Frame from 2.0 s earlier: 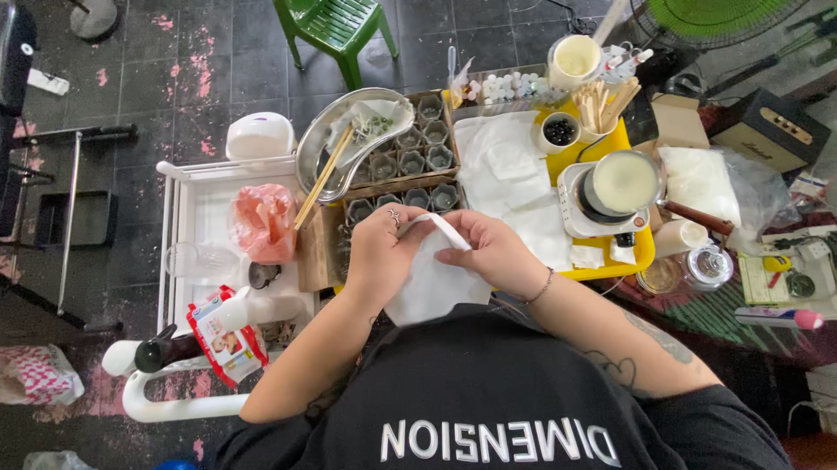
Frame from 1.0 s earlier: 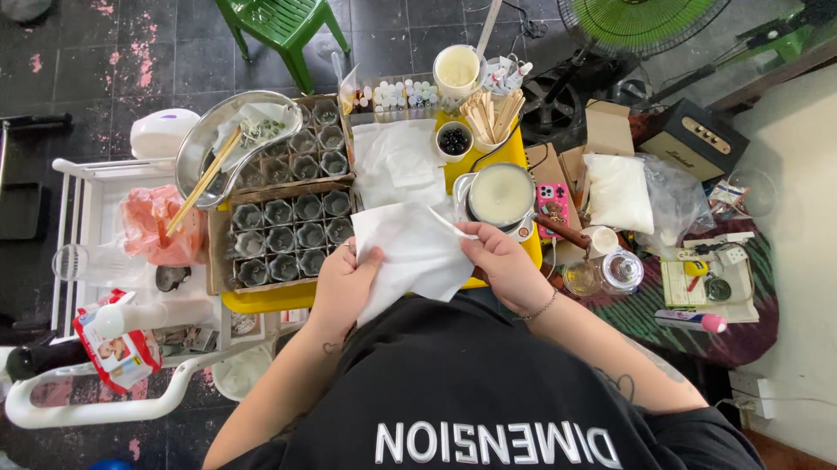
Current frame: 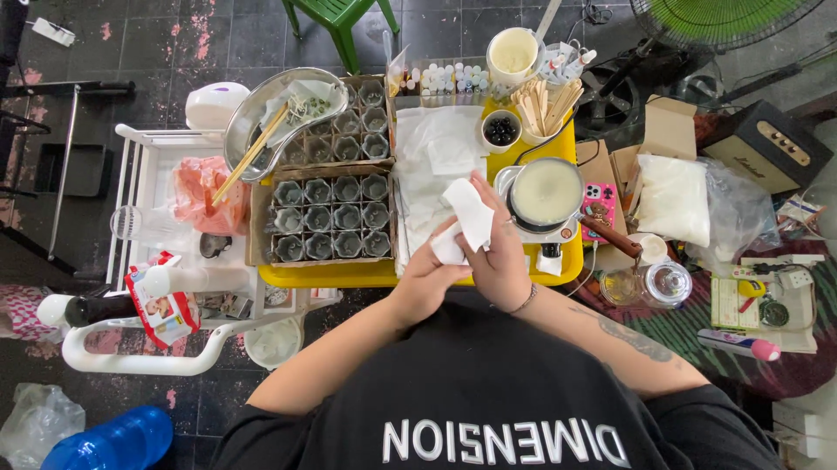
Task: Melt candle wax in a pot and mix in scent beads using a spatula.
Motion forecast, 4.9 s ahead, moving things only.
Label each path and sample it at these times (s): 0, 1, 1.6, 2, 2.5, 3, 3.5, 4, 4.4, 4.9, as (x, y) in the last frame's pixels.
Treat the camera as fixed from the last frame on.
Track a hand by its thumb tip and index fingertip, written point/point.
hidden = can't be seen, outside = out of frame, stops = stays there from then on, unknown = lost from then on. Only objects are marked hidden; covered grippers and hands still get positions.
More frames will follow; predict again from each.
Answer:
white paper tissue: (464, 222) (431, 269) (456, 264) (435, 248) (444, 242) (445, 249) (445, 247) (403, 259) (389, 262) (397, 267)
left hand: (462, 269)/(467, 219) (361, 227)/(429, 238) (435, 263)/(451, 247) (421, 246)/(420, 234) (432, 241)/(429, 230) (432, 242)/(430, 230) (429, 234)/(430, 223) (383, 271)/(391, 271) (374, 280)/(379, 252) (378, 271)/(383, 259)
right hand: (464, 232)/(472, 182) (451, 284)/(421, 268) (466, 269)/(459, 258) (544, 265)/(565, 267) (548, 250)/(535, 266) (542, 264)/(555, 270) (473, 263)/(459, 241) (449, 246)/(440, 243) (422, 251)/(423, 214) (401, 259)/(401, 240)

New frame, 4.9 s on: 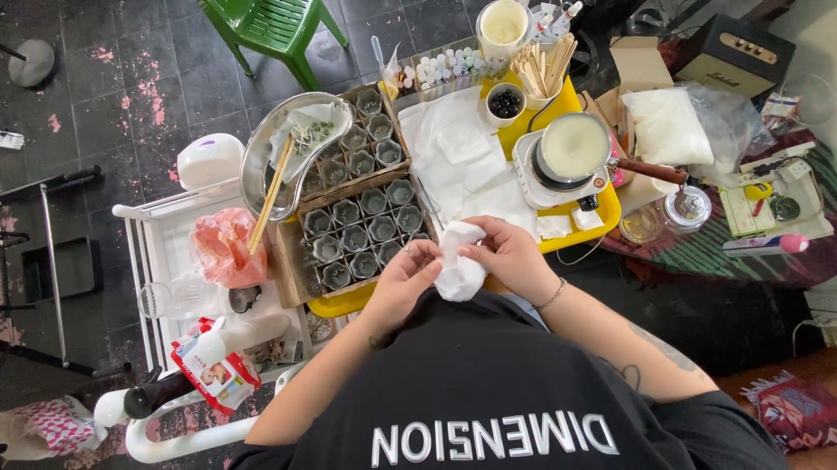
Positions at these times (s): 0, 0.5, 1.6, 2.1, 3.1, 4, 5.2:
white paper tissue: (459, 261) (458, 279) (402, 284) (412, 284) stops
long thin metal stirring spatula: (426, 206) (426, 206) (426, 206) (445, 216) (513, 157) (635, 104) (649, 122)
small steel wax pot with wooden handle: (573, 149) (573, 149) (573, 149) (573, 149) (573, 149) (573, 149) (592, 138)
left hand: (443, 271)/(441, 258) (438, 282)/(455, 265) (397, 296)/(400, 288) (400, 297)/(402, 285) (406, 307)/(406, 288) (547, 241)/(547, 244) (554, 203)/(544, 217)
right hand: (462, 252)/(455, 234) (473, 263)/(463, 238) (422, 288)/(413, 275) (461, 252)/(469, 249) (564, 197)/(567, 202) (695, 78)/(704, 77) (688, 110)/(682, 110)

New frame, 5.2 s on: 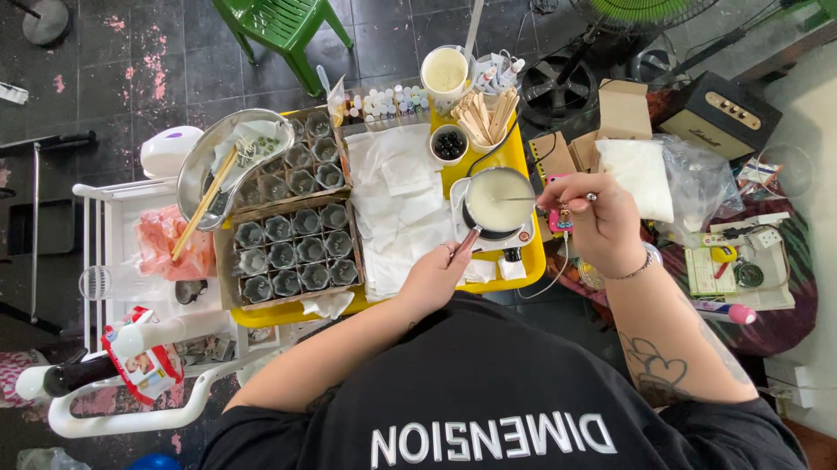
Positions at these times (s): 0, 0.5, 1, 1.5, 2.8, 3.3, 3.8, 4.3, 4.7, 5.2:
long thin metal stirring spatula: (544, 198) (523, 194) (513, 191) (531, 165) (510, 203) (518, 218) (531, 218) (524, 226) (509, 211) (485, 218)
left hand: (469, 253)/(462, 263) (445, 243)/(441, 244) stops
right hand: (574, 198)/(573, 194) (536, 185)/(536, 188) (521, 183)/(520, 181) (543, 133)/(539, 141) (522, 196)/(515, 200) (535, 217)/(531, 218) (552, 207)/(546, 216) (530, 224)/(525, 224) (522, 201)/(519, 209) (488, 217)/(488, 216)

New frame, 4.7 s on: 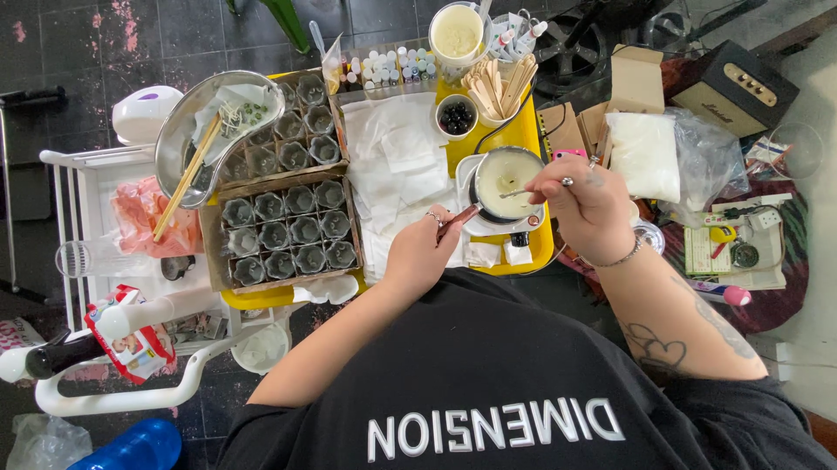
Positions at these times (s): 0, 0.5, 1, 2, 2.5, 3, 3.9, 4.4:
long thin metal stirring spatula: (531, 191) (502, 196) (548, 176) (553, 174) (543, 180) (500, 167) (494, 219) (563, 178)
right hand: (546, 179)/(542, 188) (504, 195)/(505, 194) (570, 167)/(560, 175) (562, 173)/(560, 179) (558, 173)/(559, 181) (502, 160)/(506, 164) (499, 255)/(496, 246) (600, 172)/(585, 178)

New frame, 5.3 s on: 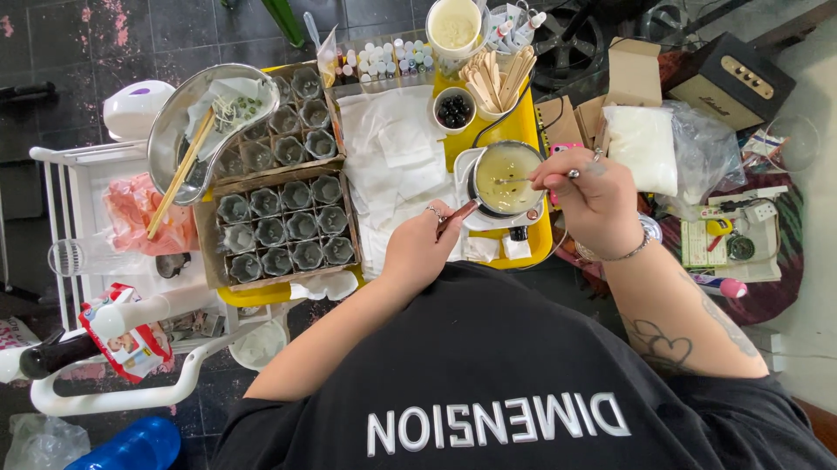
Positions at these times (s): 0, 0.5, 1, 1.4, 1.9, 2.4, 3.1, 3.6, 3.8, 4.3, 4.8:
long thin metal stirring spatula: (538, 179) (512, 170) (512, 171) (565, 157) (559, 164) (565, 182) (558, 178) (552, 182) (554, 182) (550, 193) (546, 193)
right hand: (547, 174)/(540, 180) (518, 170)/(517, 170) (518, 174)/(517, 172) (581, 156)/(583, 163) (575, 164)/(575, 169) (571, 181)/(569, 187) (567, 171)/(566, 177) (552, 177)/(551, 183) (561, 171)/(556, 180) (556, 178)/(552, 186) (555, 176)/(548, 190)

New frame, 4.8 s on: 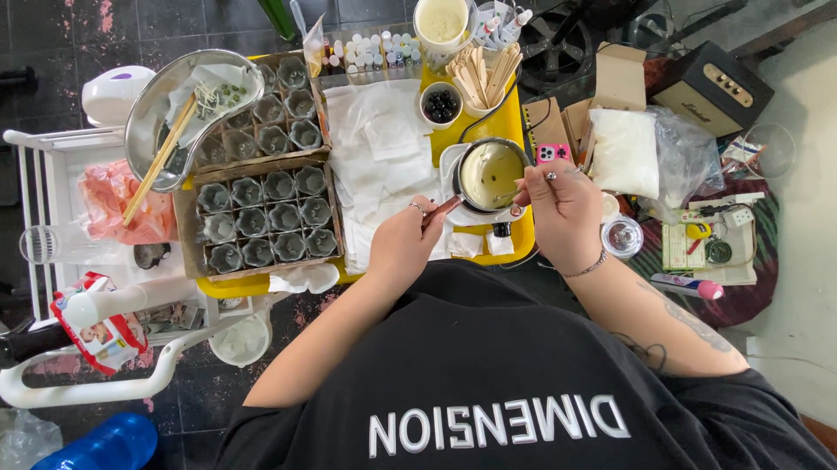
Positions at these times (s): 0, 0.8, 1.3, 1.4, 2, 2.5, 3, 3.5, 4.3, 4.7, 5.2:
long thin metal stirring spatula: (522, 189) (522, 157) (532, 186) (519, 194) (496, 165) (497, 161) (521, 163) (517, 192) (523, 164) (509, 191) (498, 167)
right hand: (531, 173)/(524, 186) (528, 153)/(521, 155) (533, 179)/(530, 181) (523, 183)/(520, 187) (505, 167)/(503, 169) (516, 151)/(515, 149) (524, 165)/(516, 159) (518, 184)/(511, 195) (529, 158)/(518, 157) (521, 177)/(511, 180) (501, 164)/(497, 164)

